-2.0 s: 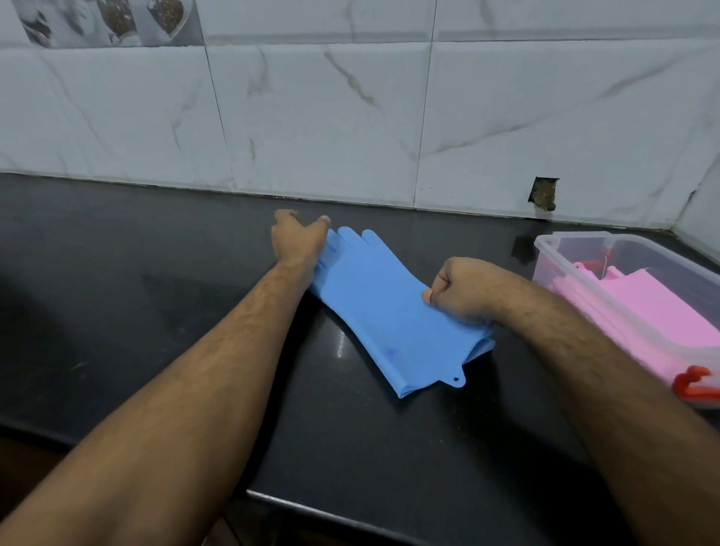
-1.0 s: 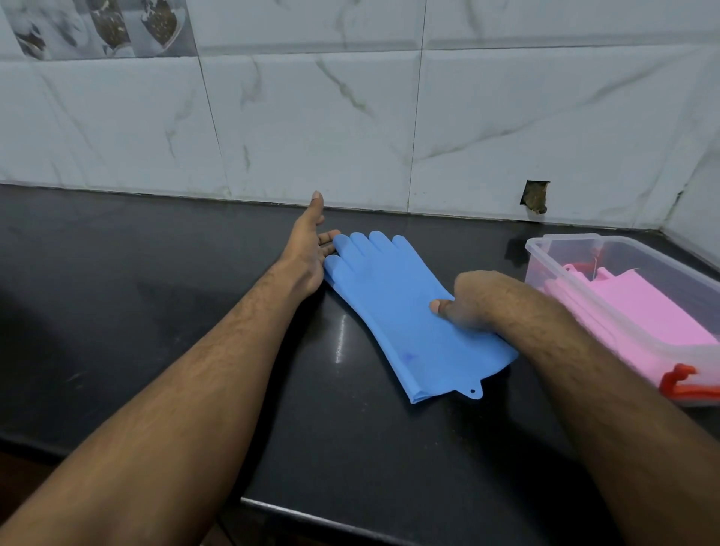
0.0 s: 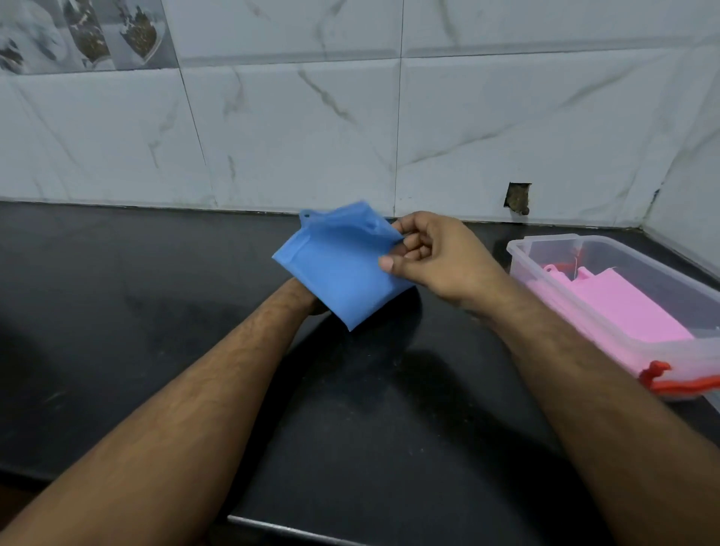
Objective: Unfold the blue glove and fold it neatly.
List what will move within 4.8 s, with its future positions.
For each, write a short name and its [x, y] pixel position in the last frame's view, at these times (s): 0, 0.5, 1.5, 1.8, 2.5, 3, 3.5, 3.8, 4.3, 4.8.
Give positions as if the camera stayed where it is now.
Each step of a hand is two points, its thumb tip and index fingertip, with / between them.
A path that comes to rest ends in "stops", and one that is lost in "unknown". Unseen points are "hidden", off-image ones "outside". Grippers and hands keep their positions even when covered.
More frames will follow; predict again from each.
blue rubber gloves: [343, 265] [364, 251] [394, 267] [394, 283] [390, 290] [391, 276] [396, 283] [398, 284] [400, 290] [400, 296]
right hand: [385, 264]/[386, 243] [400, 218]/[433, 236] [429, 257]/[435, 278] [448, 284]/[438, 283] [417, 261]/[420, 255] [435, 244]/[439, 251] [430, 243]/[440, 252] [429, 239]/[439, 243] [448, 238]/[455, 231] [462, 255]/[451, 264]

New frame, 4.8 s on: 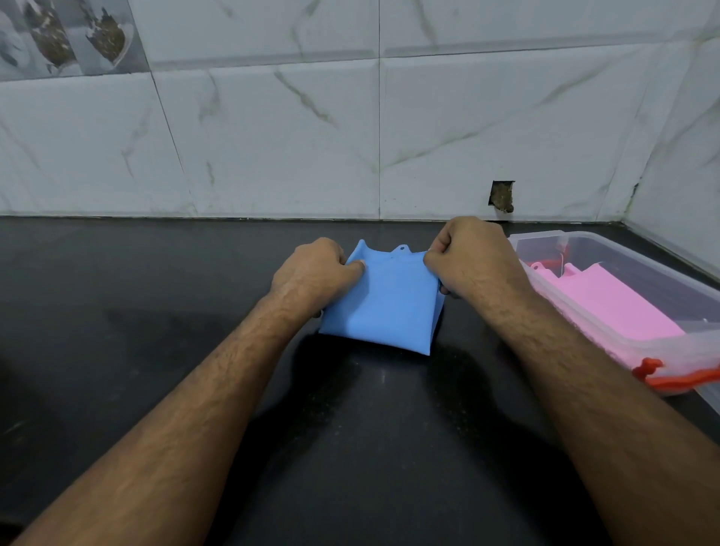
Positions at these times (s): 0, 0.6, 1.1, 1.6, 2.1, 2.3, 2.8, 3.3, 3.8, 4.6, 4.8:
blue rubber gloves: [387, 299] [386, 306] [386, 298] [384, 301] [396, 282] [400, 282] [390, 290] [385, 294] [385, 294] [383, 288] [383, 267]
left hand: [356, 264]/[335, 280] [359, 276]/[339, 286] [361, 242]/[344, 263] [360, 239]/[352, 271] [374, 287]/[371, 296] [373, 285]/[373, 292] [360, 278]/[351, 287] [359, 289]/[327, 301] [354, 293]/[328, 306] [354, 284]/[332, 287] [353, 260]/[351, 271]
right hand: [448, 255]/[438, 265] [417, 268]/[438, 267] [414, 271]/[440, 253] [402, 277]/[418, 279] [434, 248]/[443, 253] [439, 255]/[450, 256] [428, 275]/[427, 288] [425, 278]/[425, 285] [427, 280]/[434, 284] [418, 261]/[418, 266] [425, 241]/[424, 245]

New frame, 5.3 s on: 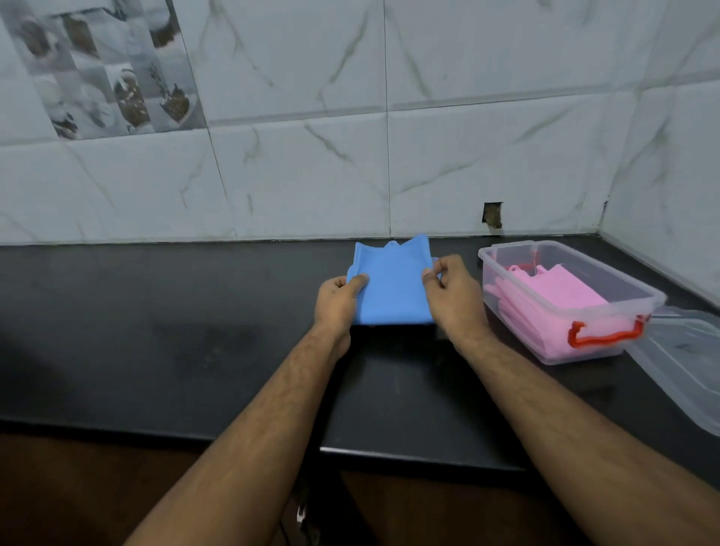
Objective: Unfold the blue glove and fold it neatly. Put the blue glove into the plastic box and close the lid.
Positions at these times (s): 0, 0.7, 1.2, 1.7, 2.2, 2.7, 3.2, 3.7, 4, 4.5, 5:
blue rubber gloves: [393, 284] [455, 253] [548, 224] [565, 263] [556, 265] [546, 264] [537, 270] [538, 273] [535, 272] [528, 275] [521, 270]
left hand: [369, 278]/[363, 290] [422, 254]/[425, 239] [514, 219]/[502, 205] [535, 236]/[491, 212] [523, 248]/[515, 222] [508, 255]/[500, 236] [507, 249]/[499, 239] [501, 251]/[495, 240] stops
right hand: [428, 269]/[433, 274] [506, 224]/[507, 226] [611, 204]/[612, 177] [627, 247]/[602, 248] [616, 234]/[608, 226] [614, 238]/[601, 223] [597, 240]/[591, 234] [591, 252]/[581, 254] [580, 270]/[575, 271] [570, 271]/[581, 275] [537, 247]/[542, 262]

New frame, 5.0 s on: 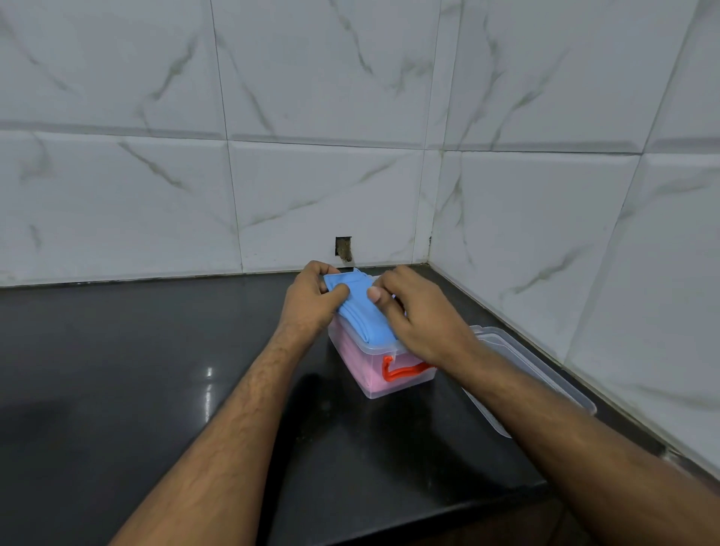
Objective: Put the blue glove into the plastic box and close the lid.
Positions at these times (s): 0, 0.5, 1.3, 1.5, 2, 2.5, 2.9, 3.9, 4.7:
blue rubber gloves: [361, 308] [360, 300] [378, 293] [376, 295] [388, 289] [393, 318] [393, 319] [385, 317] [402, 320]
clear plastic box with red handles: [378, 355] [378, 355] [378, 355] [378, 355] [378, 355] [378, 355] [378, 355] [378, 355] [393, 344]
left hand: [344, 288]/[338, 278] [346, 287]/[343, 276] [356, 300]/[353, 280] [344, 296]/[351, 275] [356, 298]/[376, 296] [370, 310]/[368, 278] [350, 312]/[368, 299] [352, 305]/[351, 324] [378, 295]/[380, 338]
right hand: [370, 288]/[377, 301] [360, 325]/[363, 310] [363, 332]/[351, 322] [367, 330]/[357, 343] [371, 326]/[369, 340] [409, 338]/[386, 290] [423, 328]/[388, 283] [415, 332]/[384, 292] [427, 331]/[424, 328]

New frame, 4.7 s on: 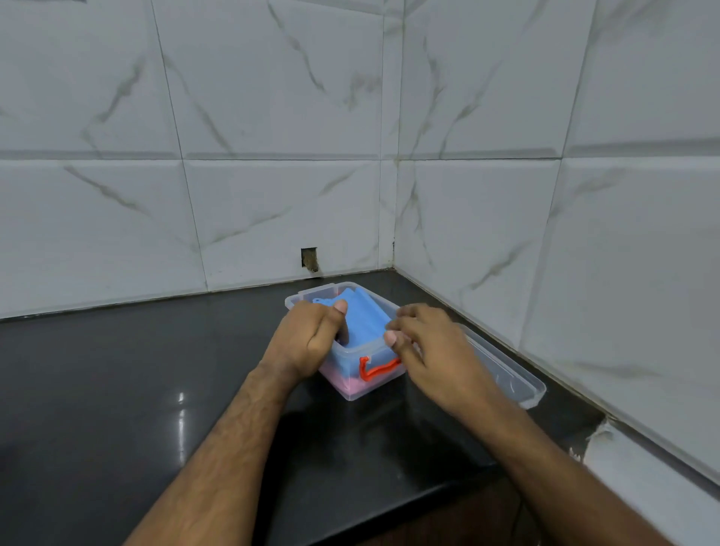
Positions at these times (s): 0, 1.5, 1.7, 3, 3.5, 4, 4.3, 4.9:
blue rubber gloves: [362, 323] [329, 308] [329, 308] [343, 310] [341, 308] [338, 312] [343, 312] [335, 322]
clear plastic box with red handles: [354, 346] [326, 325] [328, 324] [327, 333] [334, 329] [330, 334] stops
left hand: [340, 301]/[346, 343] [268, 265]/[277, 315] [294, 270]/[309, 323] [343, 354]/[335, 347] [339, 353]/[326, 328] [308, 269]/[330, 306] [317, 269]/[341, 320] [340, 273]/[350, 317]
right hand: [389, 331]/[387, 328] [339, 363]/[319, 334] [348, 359]/[322, 327] [333, 342]/[353, 335] [330, 337]/[365, 344] [340, 337]/[357, 334] [339, 343]/[353, 324] [350, 340]/[366, 307]

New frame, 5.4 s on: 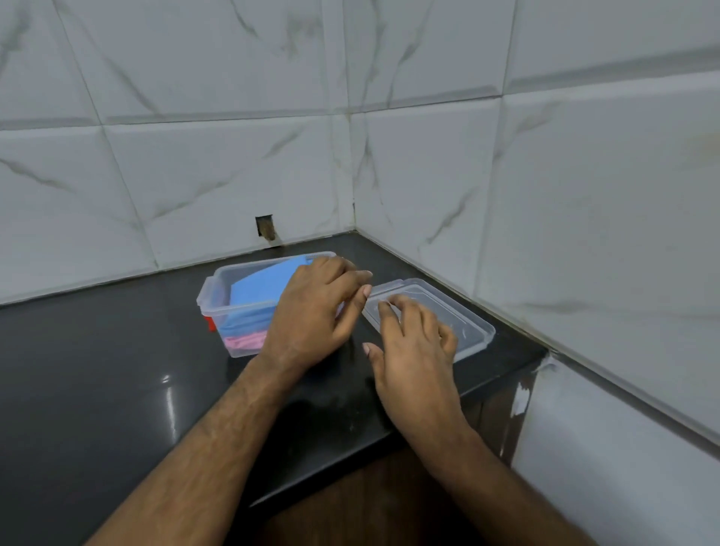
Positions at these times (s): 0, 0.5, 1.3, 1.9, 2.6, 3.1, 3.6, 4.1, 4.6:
clear plastic box with red handles: [253, 307] [253, 307] [253, 307] [253, 307] [253, 307] [253, 307] [261, 297] [269, 290] [321, 263]
clear plastic lid: [439, 314] [436, 317] [397, 247] [270, 205] [285, 271] [288, 276] [284, 278] [288, 274] [330, 252]
left hand: [363, 288]/[364, 278] [402, 333]/[407, 310] [360, 279]/[357, 242] [213, 223]/[171, 191] [207, 254]/[209, 284] [216, 274]/[204, 288] [208, 281]/[209, 297] [206, 252]/[213, 280] [324, 283]/[306, 242]
right hand: [365, 345]/[380, 305] [410, 355]/[423, 343] [429, 269]/[438, 278] [365, 154]/[349, 185] [313, 231]/[323, 250] [306, 236]/[325, 249] [307, 234]/[321, 252] [332, 240]/[331, 251] [378, 252]/[358, 246]

